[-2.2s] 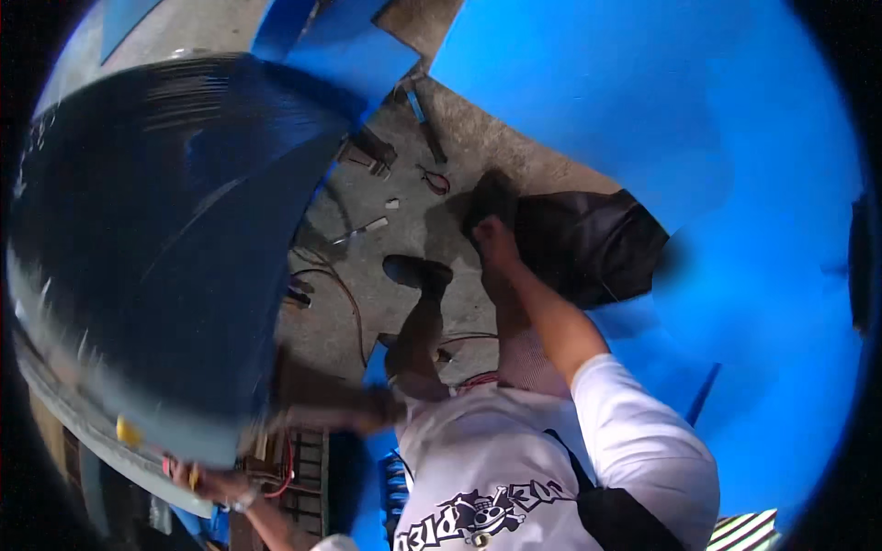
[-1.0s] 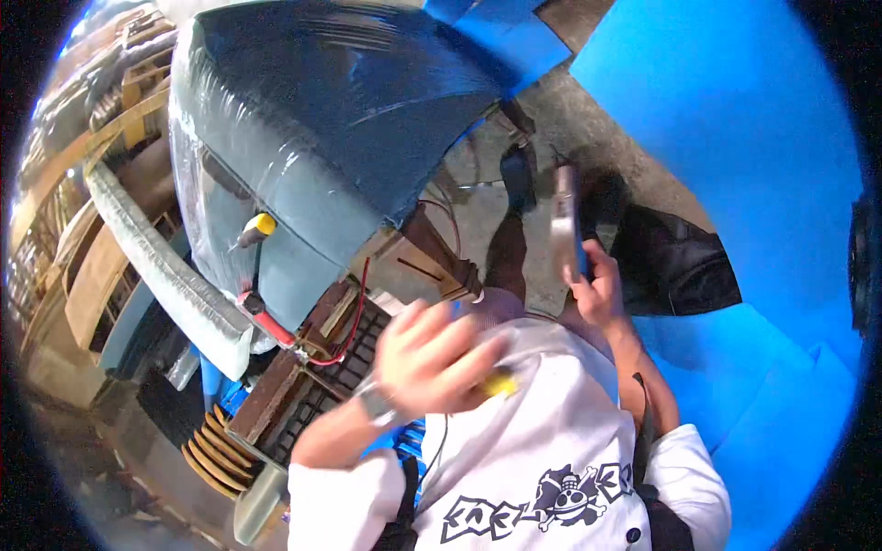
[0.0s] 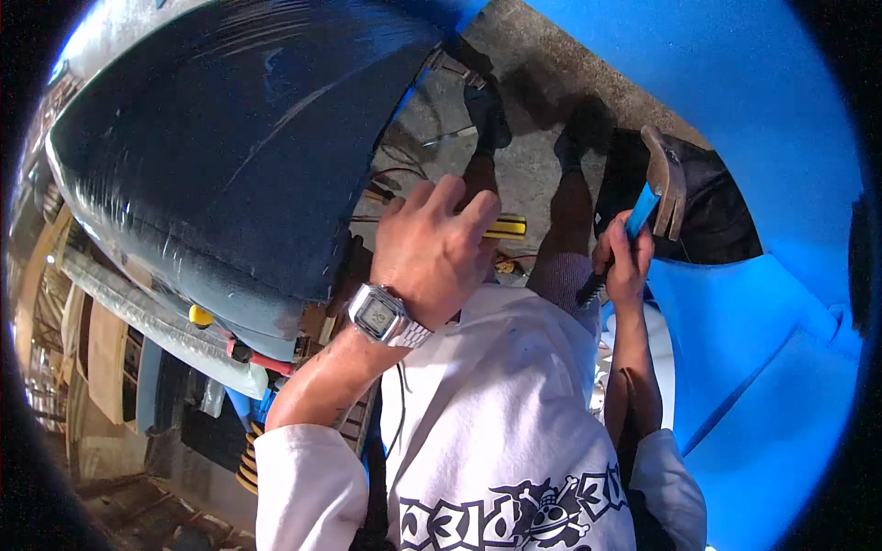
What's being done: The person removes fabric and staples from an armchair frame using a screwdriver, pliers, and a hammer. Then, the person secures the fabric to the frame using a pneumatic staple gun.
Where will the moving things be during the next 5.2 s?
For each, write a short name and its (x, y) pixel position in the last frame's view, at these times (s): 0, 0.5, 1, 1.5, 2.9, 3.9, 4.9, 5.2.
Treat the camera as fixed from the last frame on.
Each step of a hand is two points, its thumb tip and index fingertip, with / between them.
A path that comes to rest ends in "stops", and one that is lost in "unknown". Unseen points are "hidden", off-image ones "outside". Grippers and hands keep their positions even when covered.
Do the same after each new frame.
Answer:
claw hammer with blue and black handle: (638, 218) (653, 207) (631, 163) (544, 268) (707, 240) (635, 288) (639, 285) (694, 272)
yellow and black striped screwdriver: (482, 226) (466, 165) (457, 152) (480, 220) (484, 202) (416, 237) (462, 211) (477, 202)
left hand: (484, 242)/(485, 210) (490, 180)/(473, 159) (478, 162)/(464, 144) (474, 224)/(479, 199) (497, 212)/(495, 189) (411, 251)/(405, 239) (412, 238)/(409, 218) (484, 215)/(480, 193)
right hand: (616, 222)/(612, 226) (645, 213)/(621, 218) (606, 196)/(600, 217) (497, 296)/(491, 289) (661, 226)/(633, 246) (576, 259)/(548, 291) (574, 253)/(554, 287) (658, 247)/(638, 263)

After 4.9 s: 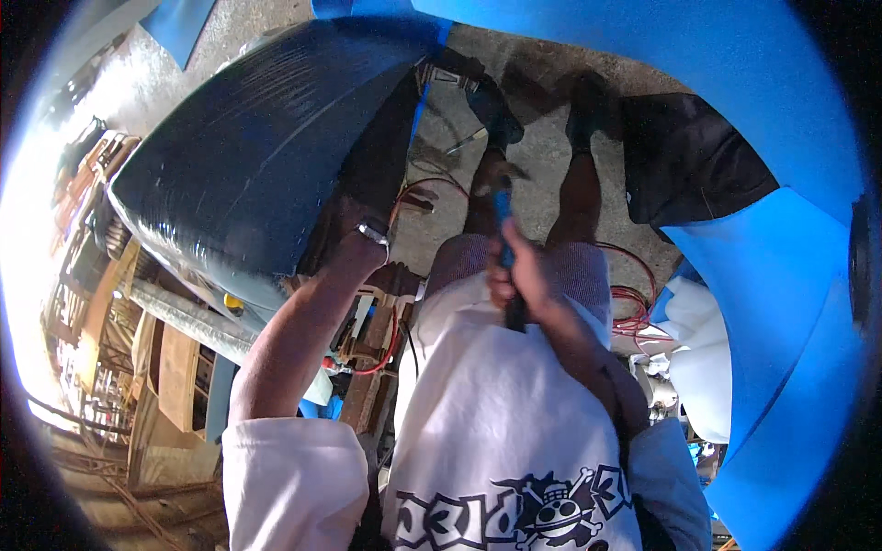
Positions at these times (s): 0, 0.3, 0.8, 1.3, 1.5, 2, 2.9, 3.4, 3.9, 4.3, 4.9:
claw hammer with blue and black handle: (506, 231) (611, 220) (566, 188) (542, 165) (538, 162) (497, 99) (467, 200) (577, 174) (551, 170) (541, 149) (524, 151)
yellow and black striped screwdriver: (414, 197) (423, 188) (403, 153) (387, 138) (394, 145) (357, 118) (414, 168) (426, 183) (404, 155) (379, 143) (396, 154)
left hand: (388, 224)/(386, 209) (430, 197)/(425, 180) (414, 159)/(406, 146) (398, 139)/(388, 133) (403, 150)/(394, 137) (370, 114)/(359, 119) (412, 169)/(410, 154) (428, 194)/(420, 184) (416, 162)/(406, 146) (396, 146)/(386, 135) (415, 159)/(406, 150)
right hand: (507, 219)/(494, 252) (624, 205)/(601, 225) (573, 171)/(556, 200) (550, 150)/(534, 181) (546, 147)/(530, 179) (497, 84)/(490, 121) (473, 199)/(470, 220) (577, 173)/(566, 206) (548, 165)/(545, 198) (538, 147)/(529, 180) (523, 148)/(514, 177)

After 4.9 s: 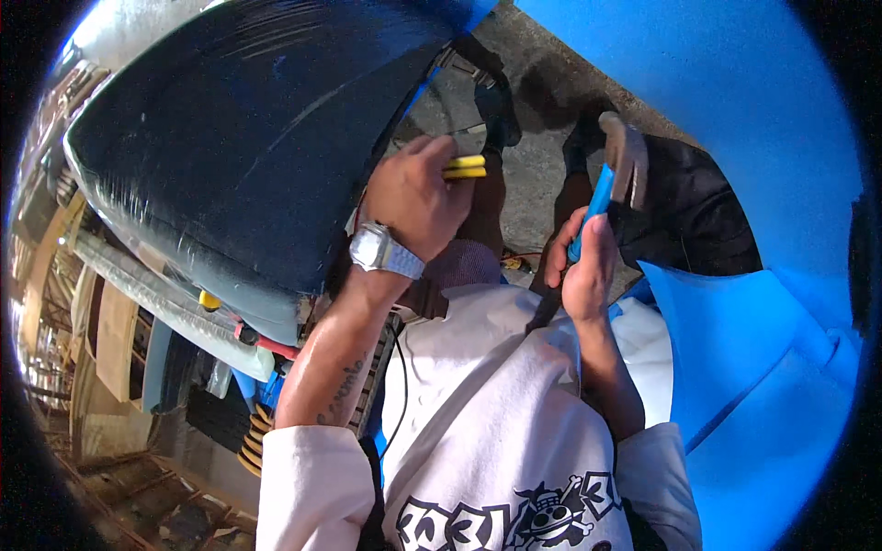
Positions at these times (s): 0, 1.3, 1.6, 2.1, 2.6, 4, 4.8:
claw hammer with blue and black handle: (593, 214) outside outside outside outside (297, 20) outside
yellow and black striped screwdriver: (440, 169) (257, 121) (240, 114) (231, 89) (215, 79) (263, 126) (246, 85)
left hand: (462, 182)/(454, 168) (268, 100)/(255, 107) (248, 88)/(231, 111) (240, 67)/(220, 95) (218, 54)/(208, 82) (269, 107)/(265, 116) (249, 71)/(238, 74)
right hand: (598, 215)/(568, 231) outside outside outside outside (279, 26)/(312, 30) outside/(319, 9)

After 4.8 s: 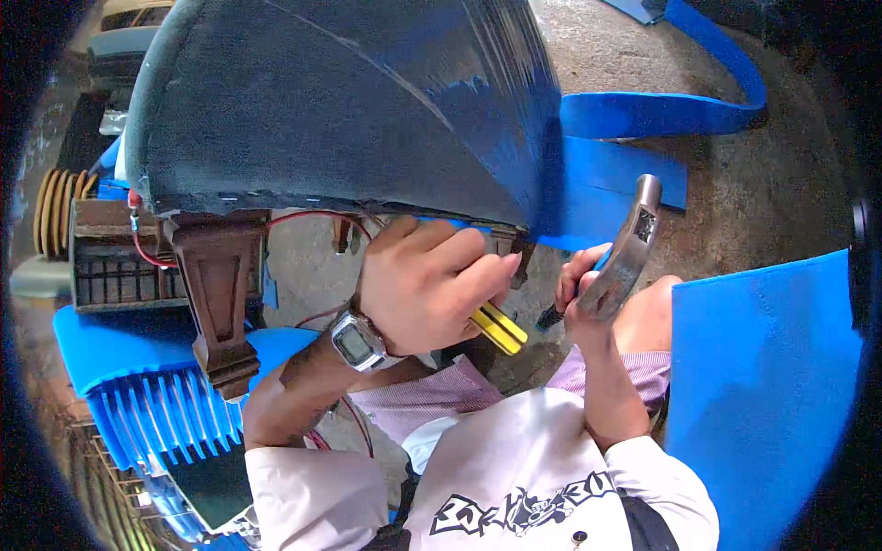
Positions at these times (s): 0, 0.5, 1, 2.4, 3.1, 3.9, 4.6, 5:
claw hammer with blue and black handle: (598, 269) (662, 305) (655, 297) (636, 310) (479, 323) (586, 249) (590, 279) (590, 279)
yellow and black striped screwdriver: (471, 307) (504, 238) (504, 267) (495, 284) (396, 319) (482, 342) (507, 362) hidden
pliers with red and black handles: (513, 331) (513, 331) (513, 331) (513, 331) (513, 331) (513, 331) (508, 305) (472, 269)
left hand: (489, 281)/(485, 277) (526, 198)/(485, 223) (533, 230)/(496, 254) (502, 282)/(516, 247) (411, 307)/(419, 295) (491, 342)/(486, 326) (505, 320)/(492, 311) (478, 303)/(464, 266)
right hand: (604, 271)/(574, 267) (669, 334)/(634, 282) (683, 330)/(634, 285) (655, 349)/(612, 293) (464, 336)/(484, 309) (579, 240)/(581, 246) (543, 253)/(556, 248) (462, 287)/(466, 256)

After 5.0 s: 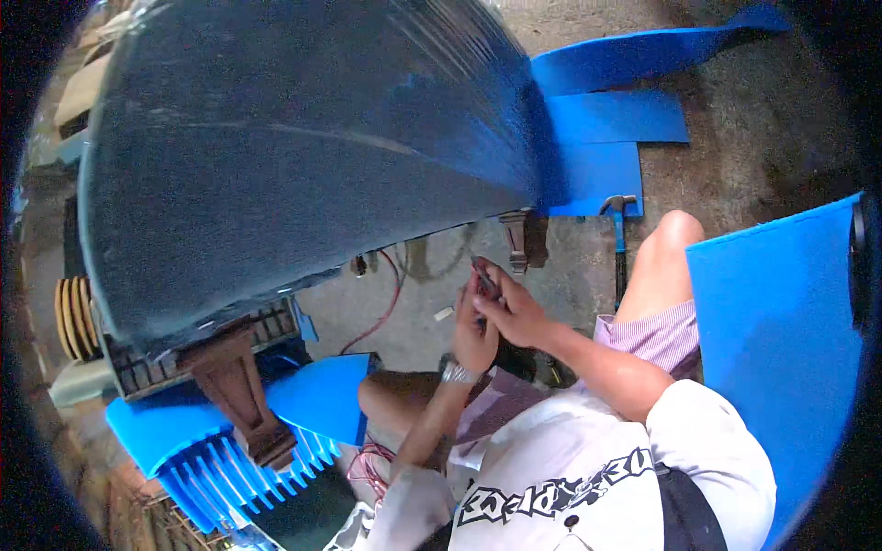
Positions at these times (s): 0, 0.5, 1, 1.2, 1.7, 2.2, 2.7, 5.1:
pliers with red and black handles: (485, 282) (372, 296) (336, 299) (337, 292) (334, 308) (327, 308) (300, 297) (240, 370)
left hand: (501, 308)/(480, 274) (115, 462)/(43, 330) (66, 383)/(54, 230) (67, 384)/(55, 234) (48, 375)/(47, 242) (74, 398)/(51, 239) (68, 400)/(45, 238) (77, 424)/(37, 303)
right hand: (480, 298)/(480, 265) (392, 334)/(379, 297) (355, 344)/(346, 309) (347, 341)/(349, 307) (330, 353)/(337, 323) (321, 349)/(331, 328) (287, 316)/(274, 314) (241, 414)/(246, 389)

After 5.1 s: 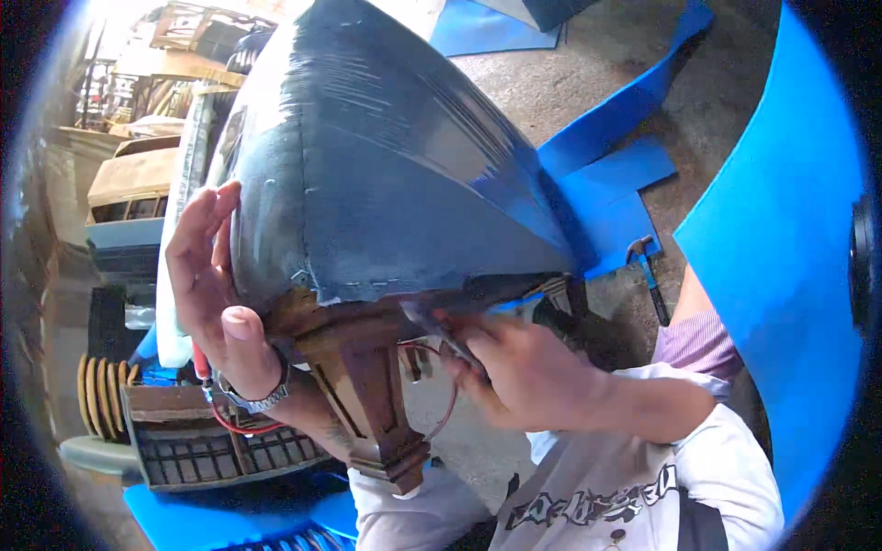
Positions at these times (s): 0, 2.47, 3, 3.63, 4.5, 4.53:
pliers with red and black handles: (444, 332) (399, 290) (415, 317) (374, 295) (370, 355) (366, 350)
left hand: (227, 323)/(198, 192) (211, 343)/(170, 217) (298, 314)/(238, 285) (278, 335)/(245, 328) stops
right hand: (456, 367)/(459, 342) (432, 343)/(432, 294) (412, 371)/(424, 346) (409, 318)/(404, 291) (368, 392)/(382, 366) (372, 386)/(391, 361)

